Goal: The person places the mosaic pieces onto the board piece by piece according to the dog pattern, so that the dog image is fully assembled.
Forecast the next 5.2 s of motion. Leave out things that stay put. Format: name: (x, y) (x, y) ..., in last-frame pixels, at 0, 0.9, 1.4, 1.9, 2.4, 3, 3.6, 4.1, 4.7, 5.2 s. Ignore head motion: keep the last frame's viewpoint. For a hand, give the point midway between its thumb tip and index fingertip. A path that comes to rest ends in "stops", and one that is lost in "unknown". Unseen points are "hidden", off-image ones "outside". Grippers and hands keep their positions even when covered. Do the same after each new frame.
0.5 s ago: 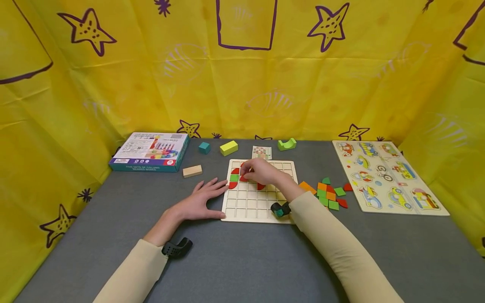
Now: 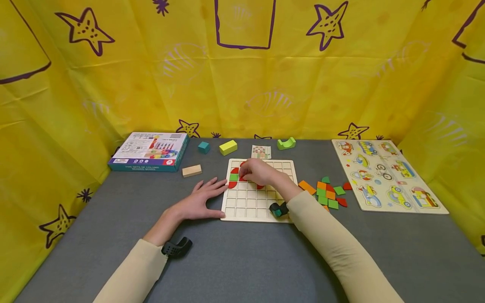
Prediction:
red quarter-circle mosaic tile: (347, 186) (347, 186) (347, 186) (347, 186) (347, 184) (322, 175) (282, 178) (255, 180) (243, 182) (243, 185)
right hand: (239, 178) (291, 170) (329, 176) (345, 185) (344, 187) (317, 175) (277, 179) (252, 181) (240, 183) (238, 185)

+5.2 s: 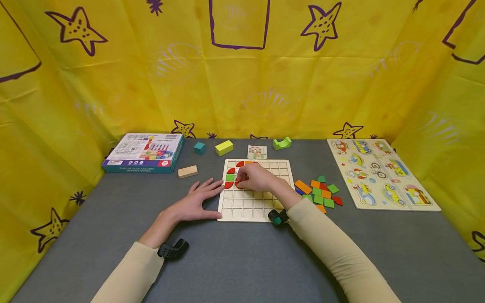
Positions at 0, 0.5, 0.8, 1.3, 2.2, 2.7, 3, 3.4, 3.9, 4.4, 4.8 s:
orange square mosaic tile: (299, 183) (299, 183) (299, 183) (299, 184) (299, 184) (299, 184) (300, 183) (290, 179) (264, 178) (249, 181) (248, 184)
right hand: (234, 185) (234, 186) (236, 185) (254, 178) (296, 183) (297, 186) (298, 183) (287, 177) (262, 177) (246, 180) (244, 182)

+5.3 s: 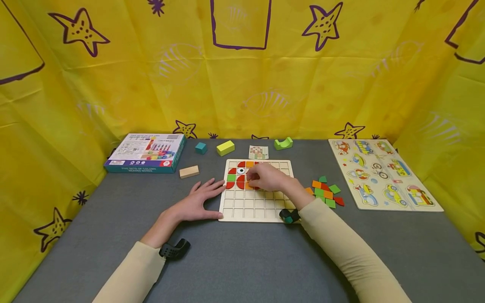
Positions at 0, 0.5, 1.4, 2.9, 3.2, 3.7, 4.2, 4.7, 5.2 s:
green square mosaic tile: (319, 192) (319, 192) (319, 192) (319, 191) (302, 186) (265, 188) (250, 192) stops
right hand: (246, 184) (258, 182) (302, 187) (315, 189) (299, 185) (262, 187) (245, 191) (244, 195) (254, 191)

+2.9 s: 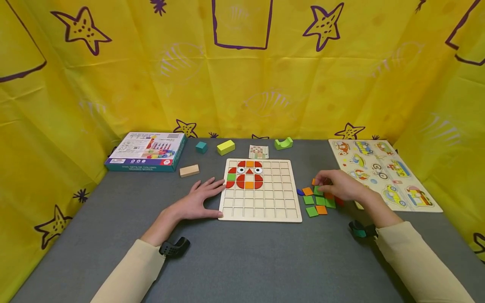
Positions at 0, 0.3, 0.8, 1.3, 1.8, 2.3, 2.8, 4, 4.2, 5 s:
green square mosaic tile: (318, 191) (302, 186) (265, 187) (249, 191) stops
green square mosaic tile: (308, 199) (308, 199) (308, 199) (308, 199) (308, 199) (308, 199) (308, 199) (309, 201) (307, 200) (266, 196)
right hand: (315, 189) (299, 184) (262, 186) (245, 191) (244, 194) (254, 190) (280, 189) (304, 202) (303, 199) (261, 195)

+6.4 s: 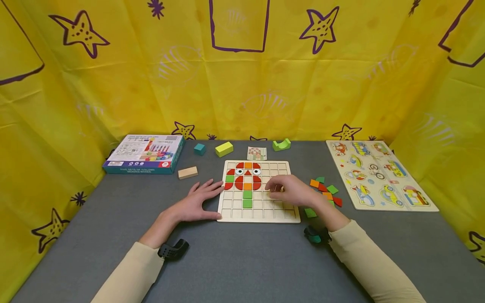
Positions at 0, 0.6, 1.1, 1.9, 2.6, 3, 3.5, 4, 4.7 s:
green square mosaic tile: (310, 213) (310, 213) (310, 213) (310, 213) (287, 211) (263, 207) (249, 210) stops
right hand: (266, 195) (301, 194) (308, 211) (306, 216) (284, 210) (261, 205) (245, 209) (243, 212) (263, 198)

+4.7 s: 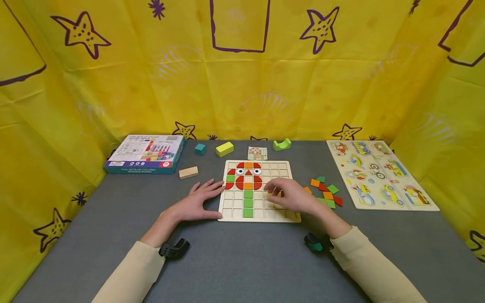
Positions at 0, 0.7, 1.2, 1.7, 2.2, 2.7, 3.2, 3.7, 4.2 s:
orange square mosaic tile: (315, 183) hidden hidden hidden (315, 182) (314, 183) (314, 186) (292, 186) (262, 192)
right hand: (264, 198) (304, 183) (302, 191) (305, 189) (311, 184) (310, 185) (310, 185) (290, 184) (259, 191)

